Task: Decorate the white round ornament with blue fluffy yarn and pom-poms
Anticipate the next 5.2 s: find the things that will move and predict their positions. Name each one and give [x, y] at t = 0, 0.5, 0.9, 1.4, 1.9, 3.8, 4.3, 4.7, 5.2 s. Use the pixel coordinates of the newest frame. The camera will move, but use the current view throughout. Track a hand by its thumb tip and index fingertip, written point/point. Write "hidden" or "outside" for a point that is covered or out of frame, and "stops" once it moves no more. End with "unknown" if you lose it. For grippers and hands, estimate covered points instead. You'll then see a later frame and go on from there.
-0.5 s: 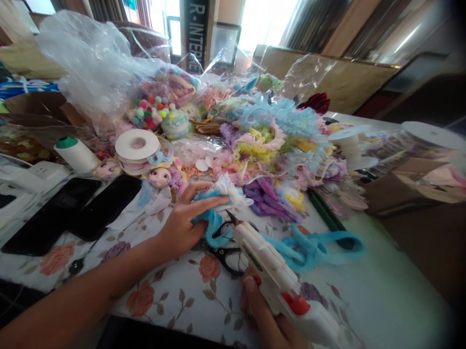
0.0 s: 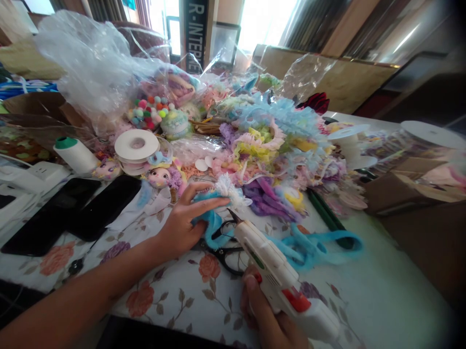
white hot glue gun: [280, 276] [276, 276] [278, 274] [279, 274] [279, 274] [449, 273] stops
white round ornament with blue trim and pom-poms: [221, 198] [219, 197] [219, 197] [219, 197] [219, 197] [211, 190] [203, 187] [211, 192] [217, 198]
long blue fluffy yarn: [306, 249] [306, 249] [306, 249] [306, 249] [306, 249] [306, 249] [299, 256] [302, 254] [305, 254]
left hand: [195, 213]/[228, 202] [195, 211]/[227, 201] [195, 211]/[227, 200] [198, 210]/[226, 200] [199, 210]/[226, 200] [196, 204]/[217, 188] [192, 199]/[213, 183] [202, 204]/[219, 192] [204, 208]/[224, 198]
right hand: [245, 284]/[241, 296] [244, 280]/[242, 293] [245, 277]/[244, 296] [244, 277]/[244, 297] [244, 277]/[243, 295] [402, 277]/[413, 295] [201, 216]/[220, 208] [217, 218]/[220, 206] [223, 220]/[217, 218]

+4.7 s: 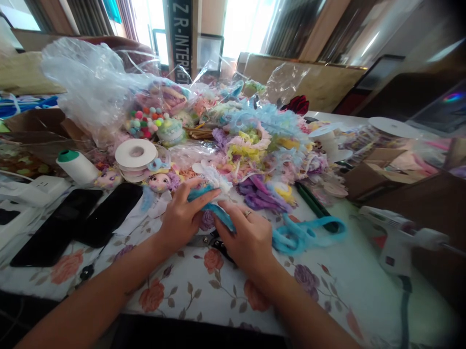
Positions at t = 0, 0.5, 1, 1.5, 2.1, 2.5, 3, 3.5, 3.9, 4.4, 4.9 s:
white round ornament with blue trim and pom-poms: [210, 191] [216, 196] [216, 196] [219, 196] [219, 197] [219, 196] [219, 196] [218, 197] [219, 199] stops
left hand: [202, 202]/[217, 190] [205, 206]/[222, 195] [205, 206]/[223, 197] [205, 208]/[224, 198] [203, 208]/[225, 200] [200, 207]/[224, 200] [200, 208]/[224, 201] [199, 208]/[224, 202] [201, 210]/[226, 201] [213, 211]/[225, 186] [220, 214]/[218, 182]
right hand: [217, 213]/[219, 203] [223, 214]/[217, 213] [223, 209]/[223, 215] [225, 210]/[228, 220] [222, 210]/[234, 223] [224, 210]/[230, 219] [231, 212]/[231, 212] [227, 207]/[233, 212] [225, 208]/[239, 212] [225, 205]/[241, 190] [224, 203]/[233, 197]

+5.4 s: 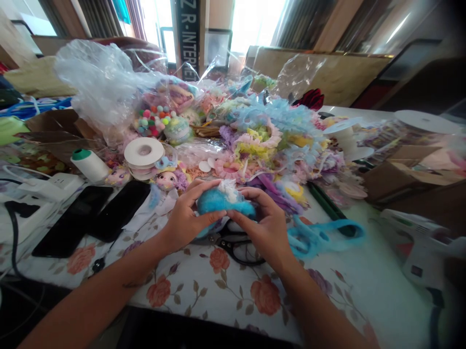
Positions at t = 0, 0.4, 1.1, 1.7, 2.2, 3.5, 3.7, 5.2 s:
white round ornament with blue trim and pom-poms: [222, 201] [216, 194] [220, 202] [220, 204] [222, 206] [223, 208] [222, 210] [219, 207]
left hand: [226, 211]/[222, 181] [220, 206]/[213, 173] [224, 210]/[217, 177] [225, 213]/[219, 177] [224, 215]/[220, 178] [226, 216]/[221, 179] [227, 221]/[223, 182] [220, 202]/[209, 171]
right hand: [228, 208]/[240, 197] [234, 208]/[244, 189] [236, 210]/[222, 202] [229, 218]/[217, 206] [229, 222]/[218, 210] [225, 221]/[216, 210] [217, 224]/[211, 213] [231, 215]/[225, 197]

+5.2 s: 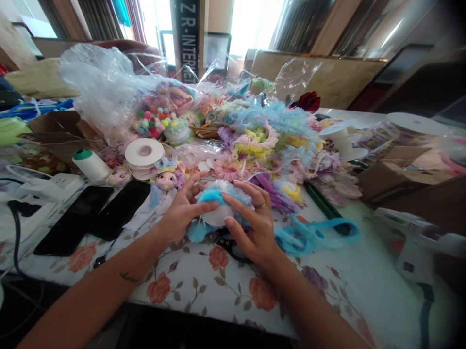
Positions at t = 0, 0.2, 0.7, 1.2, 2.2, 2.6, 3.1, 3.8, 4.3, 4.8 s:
white round ornament with blue trim and pom-poms: [218, 206] [217, 204] [219, 206] [217, 201] [222, 201] [220, 195] [230, 201] [228, 206] [227, 206] [223, 216]
long blue fluffy yarn: [300, 236] [301, 235] [301, 235] [302, 235] [308, 234] [306, 232] [315, 232] [317, 232] [314, 233] [307, 233]
left hand: [218, 200]/[208, 171] [218, 200]/[205, 169] [218, 213]/[211, 172] [218, 203]/[200, 166] [222, 215]/[219, 175] [211, 207]/[220, 180] [221, 214]/[238, 193] [225, 209]/[227, 187] [217, 196]/[222, 189] [222, 197]/[219, 189]
right hand: [229, 213]/[223, 195] [230, 213]/[226, 195] [211, 227]/[208, 210] [227, 215]/[222, 197] [240, 211]/[232, 215] [236, 207]/[246, 194] [228, 216]/[233, 193] [228, 208]/[232, 199] [230, 203]/[230, 198] [225, 207]/[229, 194]

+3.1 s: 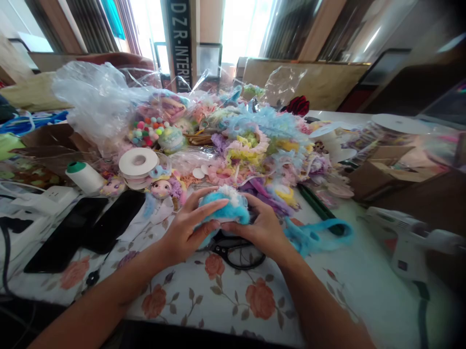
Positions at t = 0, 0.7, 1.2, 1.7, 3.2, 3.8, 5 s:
white hot glue gun: [411, 241] [411, 241] [411, 241] [411, 241] [411, 241] [411, 241] [383, 231]
white round ornament with blue trim and pom-poms: [222, 208] [222, 212] [221, 212] [216, 223] [219, 220] [210, 209] [217, 211]
long blue fluffy yarn: [303, 238] [305, 237] [302, 238] [296, 238] [287, 237] [275, 232] [275, 232]
left hand: [214, 221]/[229, 201] [218, 216]/[219, 194] [210, 203]/[215, 196] [214, 205]/[213, 196] [208, 197]/[223, 201] [196, 187]/[219, 197] [209, 199]/[216, 193]
right hand: [221, 224]/[226, 200] [221, 216]/[225, 205] [223, 210]/[224, 205] [218, 214]/[223, 200] [225, 206]/[229, 198] [289, 200]/[287, 191] [339, 244]/[340, 247]

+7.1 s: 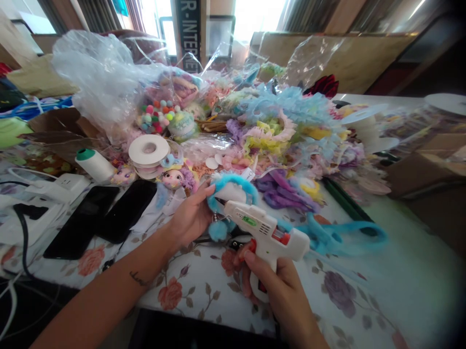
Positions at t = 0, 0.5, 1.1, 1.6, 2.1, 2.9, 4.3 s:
white hot glue gun: [264, 233] [271, 230] [267, 233] [269, 232] [275, 230] stops
right hand: [245, 244]/[241, 263] [247, 244]/[242, 262] [247, 245]/[242, 267] [247, 245]/[246, 264] [250, 243]/[246, 263] [251, 243]/[247, 265] [249, 244]/[242, 246]

